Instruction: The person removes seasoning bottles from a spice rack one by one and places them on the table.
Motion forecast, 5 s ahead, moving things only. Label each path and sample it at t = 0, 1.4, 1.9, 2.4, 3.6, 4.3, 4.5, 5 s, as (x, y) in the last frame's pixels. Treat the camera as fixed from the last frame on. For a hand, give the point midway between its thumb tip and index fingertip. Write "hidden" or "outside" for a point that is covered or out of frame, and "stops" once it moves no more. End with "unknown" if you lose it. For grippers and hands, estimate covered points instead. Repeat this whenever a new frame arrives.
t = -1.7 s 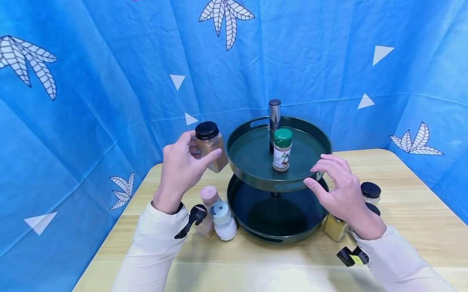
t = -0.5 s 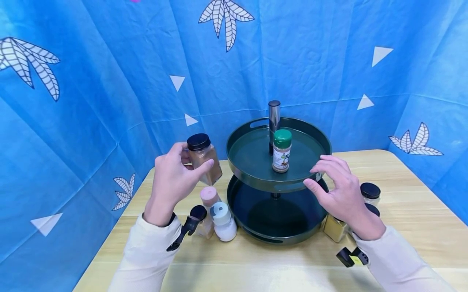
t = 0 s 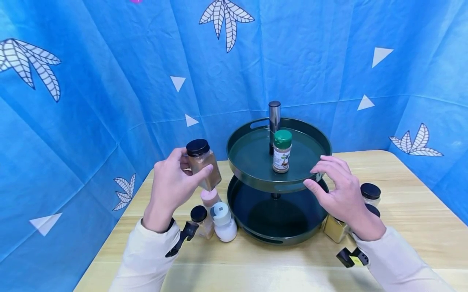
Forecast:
square black-lidded jar of brown spice: (203, 164) (204, 185) (204, 190) (202, 195) (199, 210) (204, 218) (204, 222) (206, 227)
left hand: (197, 160) (198, 181) (198, 187) (196, 192) (194, 205) (200, 216) (201, 220) (205, 226)

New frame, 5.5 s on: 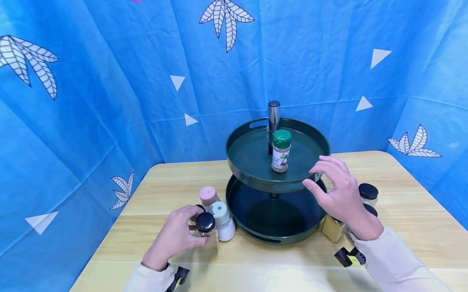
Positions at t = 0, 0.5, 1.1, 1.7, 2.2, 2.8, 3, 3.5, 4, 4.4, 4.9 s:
square black-lidded jar of brown spice: (208, 230) (209, 235) (211, 240) (209, 240) (209, 242) (209, 242) (209, 242) hidden hidden hidden hidden
left hand: (205, 231) (207, 235) (208, 239) (206, 239) (204, 232) (216, 198) (231, 186) (259, 180) stops
right hand: (304, 179) (304, 179) (303, 178) (304, 178) (303, 178) (304, 178) (307, 176) (297, 145) (281, 144) stops

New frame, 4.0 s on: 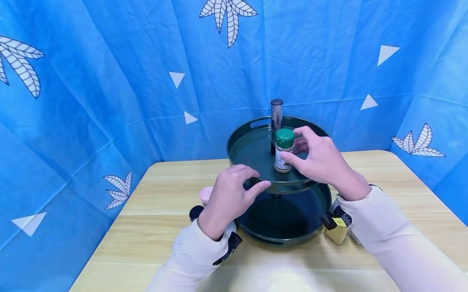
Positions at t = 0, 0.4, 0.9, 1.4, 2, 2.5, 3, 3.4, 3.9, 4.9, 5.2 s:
green-capped seasoning bottle: (284, 151) (284, 151) (285, 152) (288, 150) (293, 149) (296, 149) (302, 146) (306, 145) (311, 143) (319, 139) (322, 138)
right hand: (285, 145) (281, 147) (282, 147) (286, 146) (291, 145) (293, 145) (300, 141) (304, 141) (309, 140) (318, 136) (322, 133)

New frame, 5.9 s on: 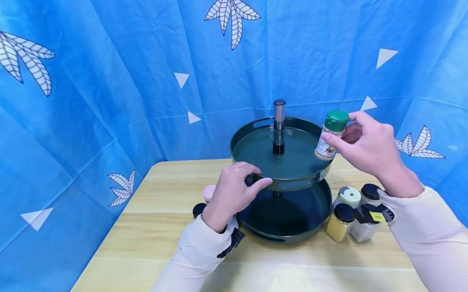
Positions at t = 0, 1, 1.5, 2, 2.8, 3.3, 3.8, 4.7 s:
green-capped seasoning bottle: (331, 135) (346, 138) (354, 141) (361, 145) (370, 156) (372, 165) (370, 173) (367, 189)
right hand: (330, 131) (347, 134) (355, 138) (364, 140) (374, 151) (373, 158) (372, 167) (367, 184)

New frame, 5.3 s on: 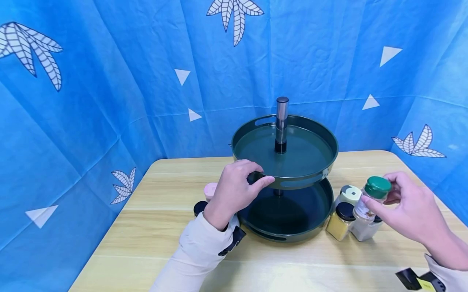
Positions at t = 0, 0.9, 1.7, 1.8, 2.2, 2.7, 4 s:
green-capped seasoning bottle: (371, 199) (374, 210) (368, 220) (368, 220) (366, 223) (364, 229) (359, 238)
right hand: (371, 193) (372, 205) (366, 216) (365, 217) (363, 218) (362, 226) (360, 236)

